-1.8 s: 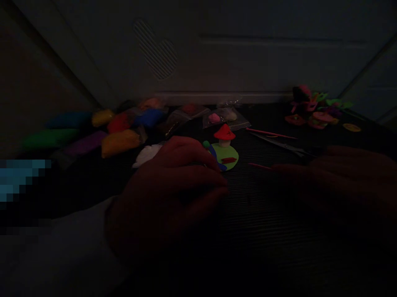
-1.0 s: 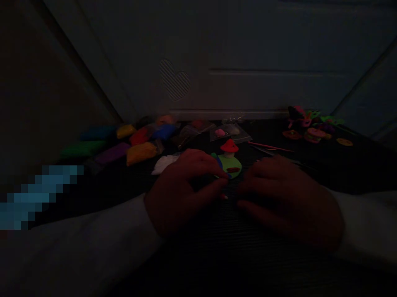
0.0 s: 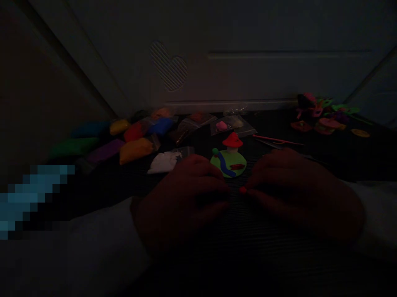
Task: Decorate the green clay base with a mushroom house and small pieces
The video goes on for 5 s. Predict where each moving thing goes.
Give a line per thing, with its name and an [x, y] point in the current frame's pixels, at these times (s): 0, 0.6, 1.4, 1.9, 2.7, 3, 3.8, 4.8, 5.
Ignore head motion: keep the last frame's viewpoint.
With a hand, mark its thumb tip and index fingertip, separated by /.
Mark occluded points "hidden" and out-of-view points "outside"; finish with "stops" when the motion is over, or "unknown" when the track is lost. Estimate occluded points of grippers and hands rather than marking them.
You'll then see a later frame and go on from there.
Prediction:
tiny red and white clay mushroom: [243, 191] [243, 192] [240, 196] [243, 195] hidden hidden [244, 183] stops
left hand: [225, 202]/[234, 195] [233, 205]/[238, 179] [238, 208]/[246, 190] [238, 211]/[242, 187] [232, 201]/[239, 195] [231, 199]/[240, 199] [219, 218]/[237, 217] [217, 193]/[230, 186] [230, 194]/[237, 172]
right hand: [256, 194]/[247, 191] [251, 197]/[247, 196] [248, 199]/[248, 201] [257, 197]/[250, 196] [250, 198]/[244, 198] [249, 200]/[244, 198] [257, 185]/[250, 182] [255, 187]/[246, 184] [253, 186]/[247, 186]

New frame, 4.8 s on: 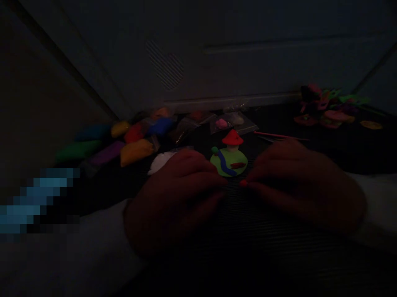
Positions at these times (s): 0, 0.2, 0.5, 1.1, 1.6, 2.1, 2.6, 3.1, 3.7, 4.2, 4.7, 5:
tiny red and white clay mushroom: [244, 182] [244, 183] [247, 191] hidden hidden hidden hidden hidden hidden hidden hidden hidden
left hand: [217, 194]/[229, 186] [229, 195]/[236, 173] [242, 201]/[251, 190] unknown
right hand: [255, 187]/[247, 184] [252, 187]/[247, 186] [254, 197]/[250, 200] unknown

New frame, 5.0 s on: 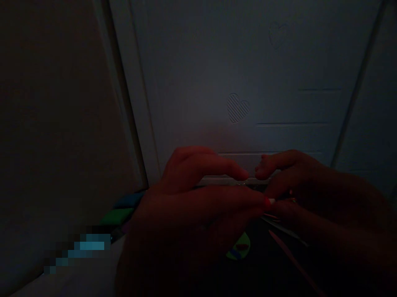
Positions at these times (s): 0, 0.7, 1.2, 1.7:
tiny red and white clay mushroom: [268, 202] [266, 201] [263, 198] [258, 190]
left hand: [251, 210]/[266, 202] [257, 209]/[265, 203] [259, 198]/[264, 197] [257, 192]/[260, 187]
right hand: [269, 210]/[269, 203] [266, 208]/[265, 195] [277, 202]/[275, 199] [327, 169]/[321, 193]

